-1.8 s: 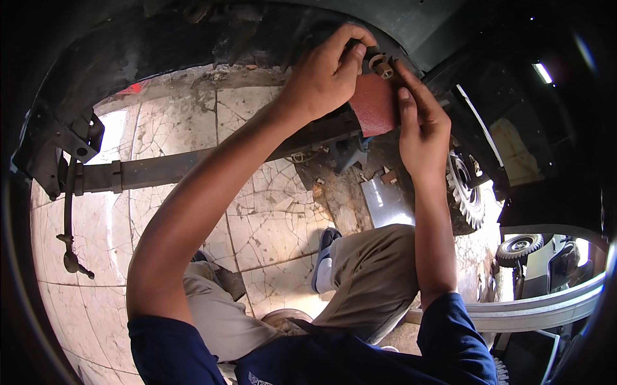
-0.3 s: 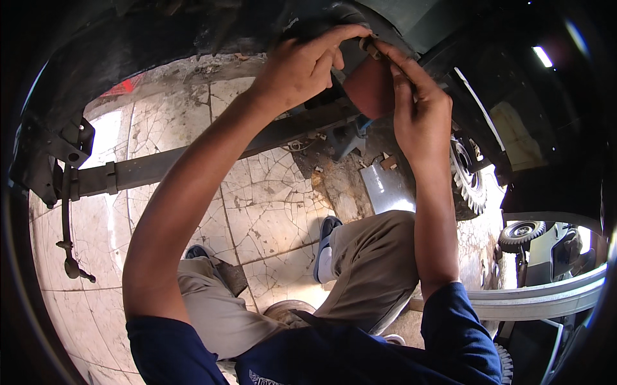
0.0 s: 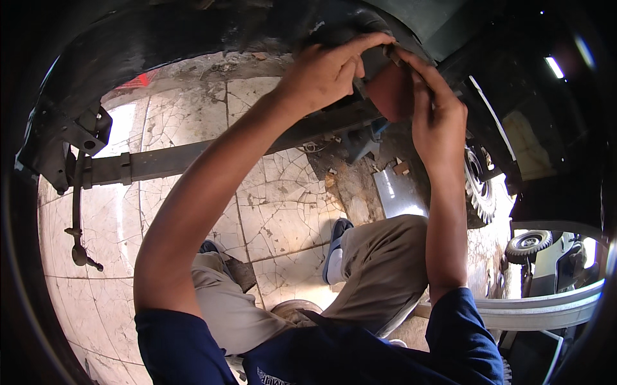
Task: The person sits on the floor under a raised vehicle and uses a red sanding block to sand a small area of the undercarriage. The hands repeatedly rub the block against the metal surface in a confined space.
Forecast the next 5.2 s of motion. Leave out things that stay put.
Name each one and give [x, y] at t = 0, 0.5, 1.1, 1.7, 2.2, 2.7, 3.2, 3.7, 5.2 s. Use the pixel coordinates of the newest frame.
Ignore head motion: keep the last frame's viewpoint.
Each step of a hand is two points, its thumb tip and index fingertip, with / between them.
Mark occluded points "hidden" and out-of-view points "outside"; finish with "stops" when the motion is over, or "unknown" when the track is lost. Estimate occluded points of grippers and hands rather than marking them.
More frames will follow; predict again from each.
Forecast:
red sandpaper sheet: [391, 90] [396, 86] [394, 88] [397, 93] [396, 95] [394, 93] [395, 95] [395, 88] [403, 103]
left hand: [352, 53]/[389, 37] [364, 49]/[390, 37] [372, 61]/[393, 35] [370, 55]/[392, 22] [371, 55]/[392, 25] [372, 55]/[392, 23] [373, 56]/[389, 22] [374, 47]/[387, 22] [399, 55]/[410, 43]

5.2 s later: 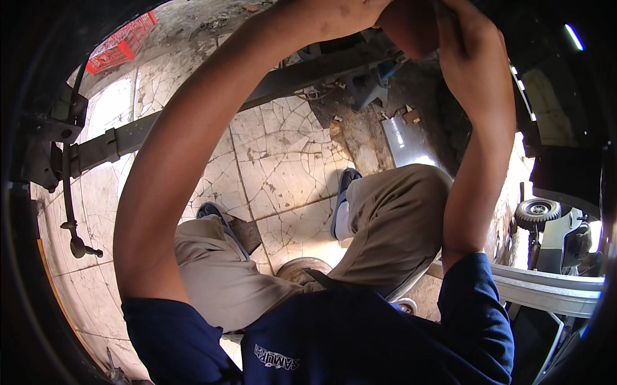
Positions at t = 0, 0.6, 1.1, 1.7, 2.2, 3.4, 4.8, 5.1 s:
red sandpaper sheet: [411, 26] [402, 16] [402, 13] [403, 20] [401, 18] [403, 24] [397, 17] [400, 20]
right hand: [449, 12]/outside [441, 5]/outside [438, 4]/outside [436, 3]/outside outside [436, 9]/outside [434, 11]/outside [431, 11]/outside

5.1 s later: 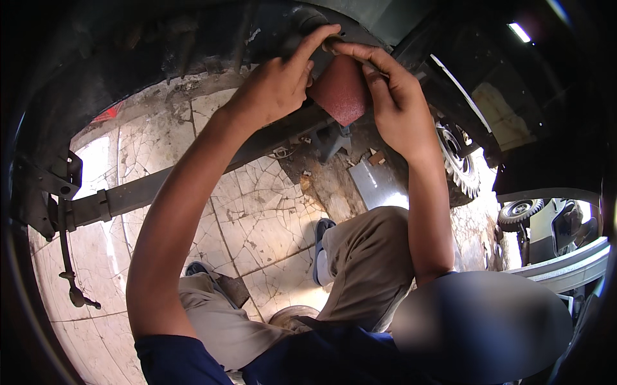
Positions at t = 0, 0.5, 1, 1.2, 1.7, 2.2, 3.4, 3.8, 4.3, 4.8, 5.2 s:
left hand: [306, 66]/[327, 30] [305, 72]/[331, 28] [301, 78]/[329, 22] [300, 80]/[328, 18] [303, 73]/[321, 20] [304, 67]/[326, 17] [308, 63]/[334, 24] [306, 66]/[332, 25] [302, 71]/[332, 28] [300, 68]/[324, 23] [304, 61]/[332, 25]
right hand: [369, 74]/[338, 46] [368, 73]/[339, 46] [363, 64]/[341, 41] [361, 63]/[340, 39] [363, 65]/[339, 40] [364, 63]/[337, 43] [367, 64]/[341, 43] [367, 64]/[340, 42] [372, 69]/[344, 46] stops

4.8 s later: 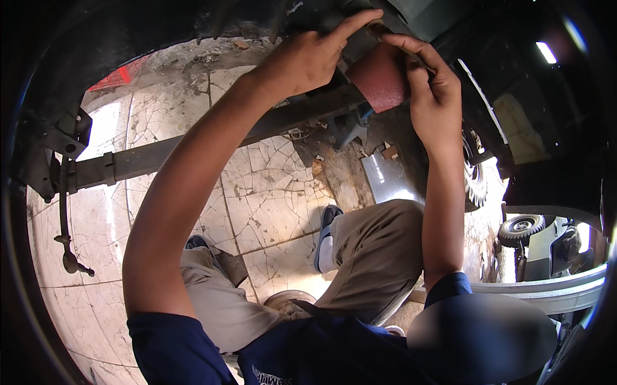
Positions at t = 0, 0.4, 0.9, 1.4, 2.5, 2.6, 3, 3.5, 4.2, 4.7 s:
red sandpaper sheet: [380, 77] [371, 68] [370, 67] [374, 69] [371, 69] [373, 73] [376, 73] [368, 68] [375, 75] [373, 74]
left hand: [334, 48]/[364, 7] [339, 41]/[373, 10] [337, 46]/[373, 9] [344, 44]/[376, 12] [342, 46]/[373, 11] [343, 48]/[373, 12] [336, 48]/[370, 12] [332, 42]/[365, 2] [338, 42]/[375, 2] [337, 44]/[368, 2]

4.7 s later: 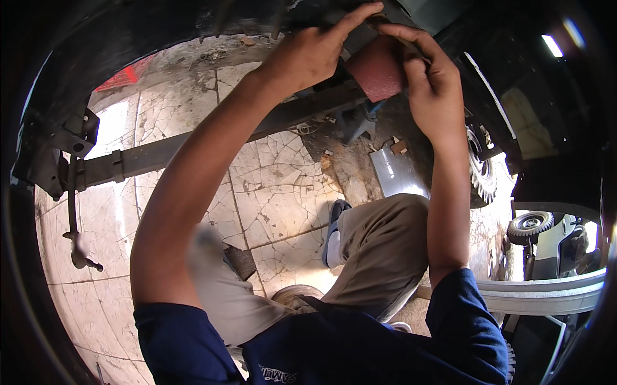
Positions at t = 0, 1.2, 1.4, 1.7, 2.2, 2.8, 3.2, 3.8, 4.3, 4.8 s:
left hand: [341, 39]/outside [342, 42]/outside [341, 48]/outside [343, 45]/outside [340, 53]/outside [344, 46]/outside [340, 52]/[370, 5] [342, 50]/[368, 9] [335, 55]/[372, 7] [339, 59]/[366, 10]

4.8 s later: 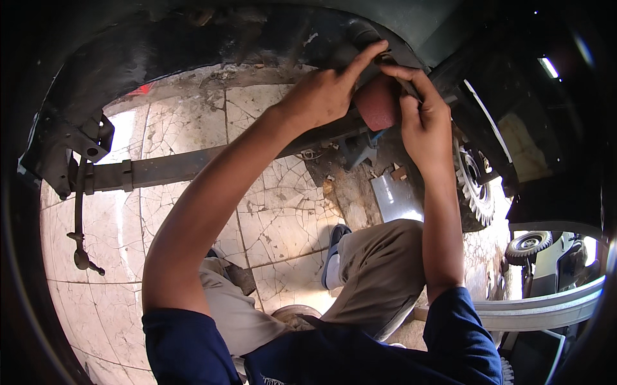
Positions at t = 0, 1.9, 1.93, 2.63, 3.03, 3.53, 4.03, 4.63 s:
red sandpaper sheet: [378, 101] [378, 106] [378, 106] [379, 105] [383, 99] [389, 101] [391, 93] [399, 82]
left hand: [347, 90]/[374, 44] [374, 68]/[385, 49] [375, 68]/[386, 49] [378, 72]/[382, 58] stops
right hand: [405, 93]/[387, 69] [402, 89]/[399, 63] [402, 88]/[398, 63] [406, 84]/[399, 63] [403, 84]/[400, 60] [406, 85]/[399, 66] [407, 82]/[398, 65] [411, 82]/[404, 60]

